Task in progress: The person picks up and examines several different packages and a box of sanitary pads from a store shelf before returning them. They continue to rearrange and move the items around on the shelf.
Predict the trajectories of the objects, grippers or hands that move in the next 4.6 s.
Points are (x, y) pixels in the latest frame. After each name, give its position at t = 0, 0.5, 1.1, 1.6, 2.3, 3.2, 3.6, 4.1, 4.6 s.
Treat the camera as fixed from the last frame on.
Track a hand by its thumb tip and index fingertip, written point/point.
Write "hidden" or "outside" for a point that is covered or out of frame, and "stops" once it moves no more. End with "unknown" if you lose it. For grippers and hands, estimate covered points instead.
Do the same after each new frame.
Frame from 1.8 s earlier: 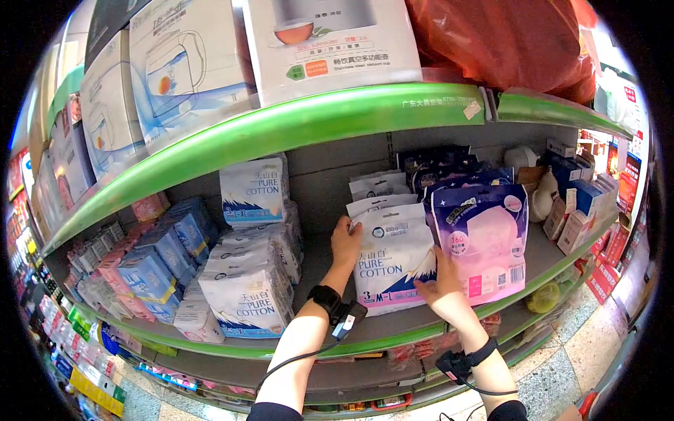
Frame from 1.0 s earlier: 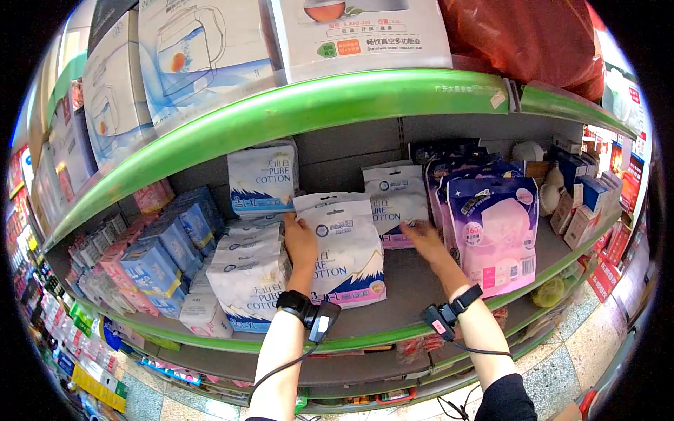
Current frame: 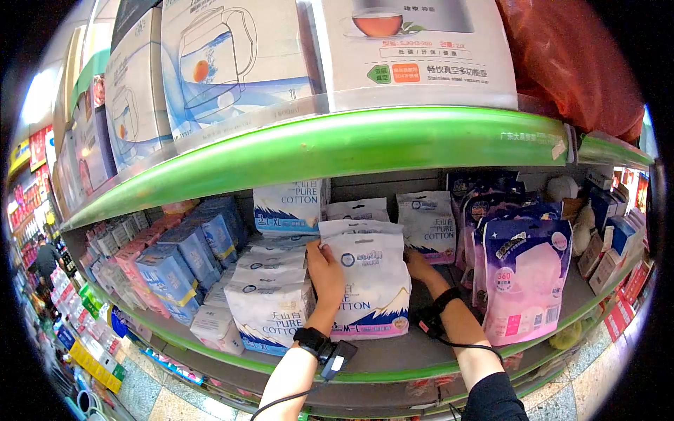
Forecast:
bunch of white Pure Cotton bags with pink trim: (365, 281) (371, 278) (373, 273) (358, 273) (354, 266) (353, 261) (356, 241) stops
single white Pure Cotton bag with pink trim: (427, 225) (427, 225) (425, 230) (403, 236) (407, 241) (441, 273) (361, 295) stops
left hand: (326, 245)/(321, 239) (330, 242)/(326, 234) (335, 236)/(328, 224) (373, 312)/(387, 271) (362, 305)/(371, 282) (356, 312)/(349, 298) (348, 340)/(344, 333) (215, 351)/(177, 322) (231, 342)/(183, 315)
right hand: (387, 264)/(389, 248) (426, 250)/(439, 229) (428, 241)/(440, 232) (400, 259)/(402, 260) (406, 255)/(410, 259) (486, 275)/(492, 281) (399, 296)/(401, 295) (367, 312)/(381, 302) (221, 361)/(227, 351)

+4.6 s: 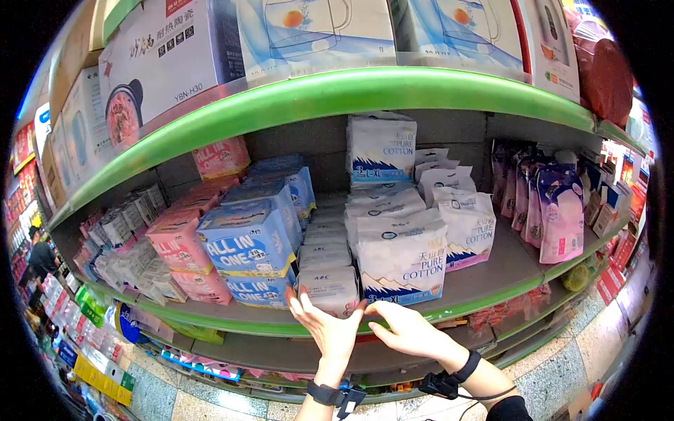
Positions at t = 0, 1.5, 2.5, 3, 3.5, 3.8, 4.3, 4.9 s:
white ABC sanitary pad pack: (329, 292) (609, 261) (593, 194) (546, 200) (544, 188) (543, 186) (556, 186) (556, 186)
left hand: (361, 302)/(301, 284) (616, 272)/(602, 245) (596, 200)/(586, 188) (535, 207)/(520, 204) (541, 197)/(528, 186) (532, 197)/(525, 188) (585, 189)/(572, 187) (538, 245)/(524, 237)
right hand: (373, 323)/(373, 310) (615, 280)/(619, 263) (599, 207)/(597, 200) (567, 194)/(561, 196) (555, 190)/(549, 190) (558, 193)/(554, 191) (592, 197)/(585, 195) (579, 240)/(569, 230)

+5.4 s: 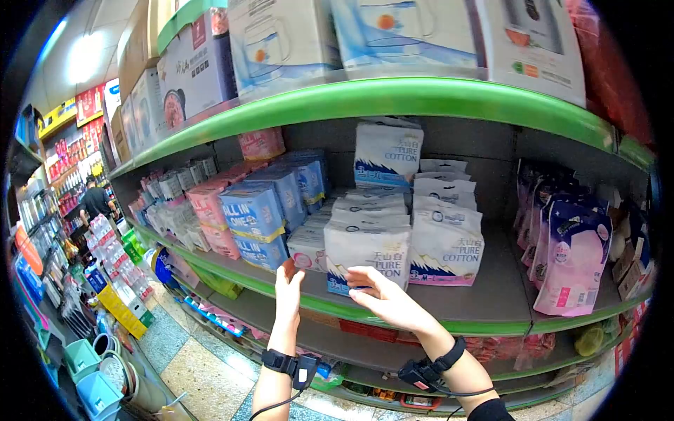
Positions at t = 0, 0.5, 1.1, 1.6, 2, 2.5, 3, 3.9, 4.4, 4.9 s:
white ABC sanitary pad pack: (307, 250) (302, 244) (303, 245) (286, 254) (312, 281) (600, 364) (630, 276) (592, 244) (599, 237) (623, 236)
left hand: (300, 269)/(291, 256) (304, 245)/(291, 230) (293, 224)/(301, 224) (293, 279)/(268, 248) (323, 315)/(279, 264) (578, 385)/(581, 339) (622, 292)/(612, 266) (588, 245)/(572, 227) (579, 242)/(565, 230) (629, 256)/(620, 237)
right hand: (352, 292)/(349, 269) (308, 261)/(317, 240) (315, 259)/(333, 229) (307, 266)/(316, 233) (345, 304)/(363, 256) (594, 383)/(619, 351) (633, 296)/(636, 280) (604, 259)/(607, 244) (605, 264)/(605, 249) (606, 263)/(604, 250)

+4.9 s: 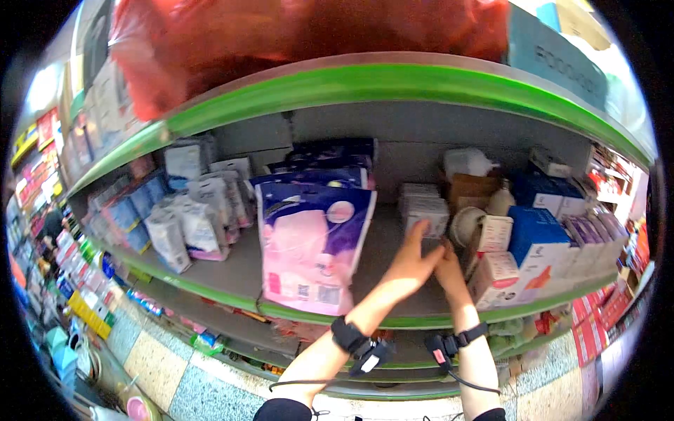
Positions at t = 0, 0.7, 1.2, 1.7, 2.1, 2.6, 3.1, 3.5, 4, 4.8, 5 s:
white ABC sanitary pad pack: (158, 223) (158, 223) (158, 223) (157, 222) (184, 219) (167, 222) (162, 232) (138, 247) (137, 269) (324, 380) (393, 327)
left hand: (441, 247)/(424, 216) (139, 262)/(144, 255) (144, 240)/(146, 234) (138, 219)/(140, 211) (132, 224)/(145, 221) (144, 222)/(152, 218) (145, 227)/(149, 222) (129, 254)/(131, 235) (123, 276)/(138, 255) (293, 395)/(300, 347) (363, 353)/(355, 298)
right hand: (431, 252)/(438, 234) (155, 263)/(159, 247) (134, 241)/(140, 229) (141, 228)/(144, 215) (168, 230)/(173, 210) (160, 234)/(164, 214) (153, 236)/(157, 214) (123, 248)/(130, 223) (116, 277)/(128, 255) (316, 418)/(353, 411) (399, 359)/(433, 339)

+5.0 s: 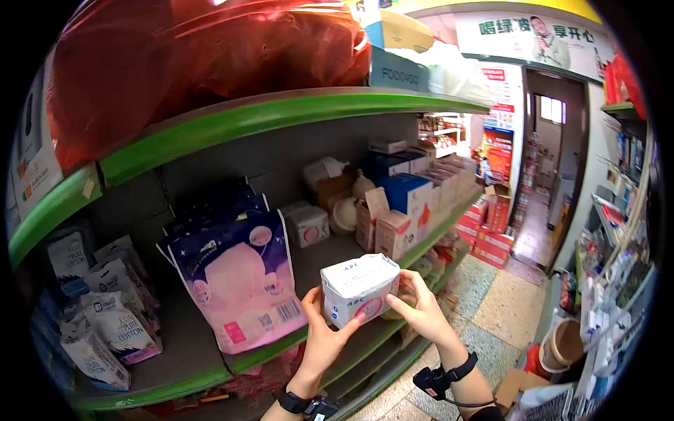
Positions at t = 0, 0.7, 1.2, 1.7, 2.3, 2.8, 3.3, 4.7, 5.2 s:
white ABC sanitary pad pack: (360, 289) (336, 254) (322, 243) (323, 233) stops
left hand: (360, 315)/(320, 286) (337, 266)/(305, 255) (318, 253)/(295, 248) (318, 240)/(294, 232) (354, 257)/(344, 242) (188, 412)/(182, 396) unknown
right hand: (388, 297)/(394, 272) (355, 257)/(355, 235) (340, 242)/(339, 227) (337, 238)/(336, 223) (362, 246)/(350, 229) (199, 403)/(183, 379) unknown

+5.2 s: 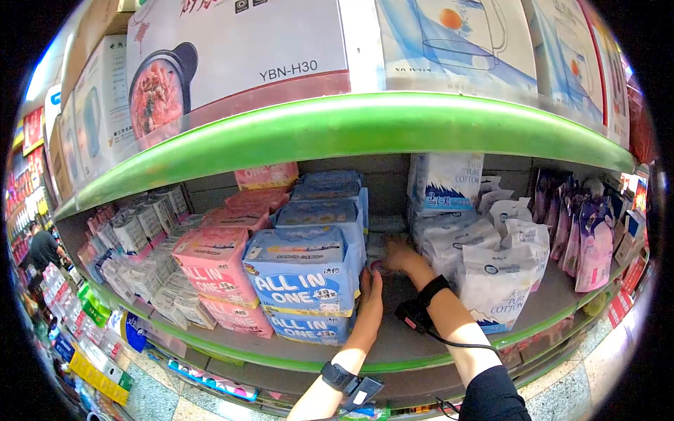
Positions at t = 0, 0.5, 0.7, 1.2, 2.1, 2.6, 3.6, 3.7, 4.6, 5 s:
white ABC sanitary pad pack: (385, 253) (385, 260) (387, 268) (398, 292) (521, 397) (617, 322) (608, 250) (608, 249) stops
left hand: (380, 279)/(363, 271) (370, 284)/(361, 278) (370, 285)/(365, 281) (381, 299)/(371, 288) (509, 415)/(500, 366) (620, 333)/(607, 312) (612, 258)/(604, 240) (612, 257)/(604, 239) (616, 253)/(611, 238) (617, 282)/(613, 276)
right hand: (375, 266)/(385, 240) (372, 268)/(391, 232) (371, 278)/(392, 235) (378, 291)/(403, 247) (541, 405)/(540, 350) (627, 330)/(628, 310) (616, 253)/(617, 242) (616, 254)/(616, 242) (627, 249)/(625, 243) (621, 281)/(619, 273)

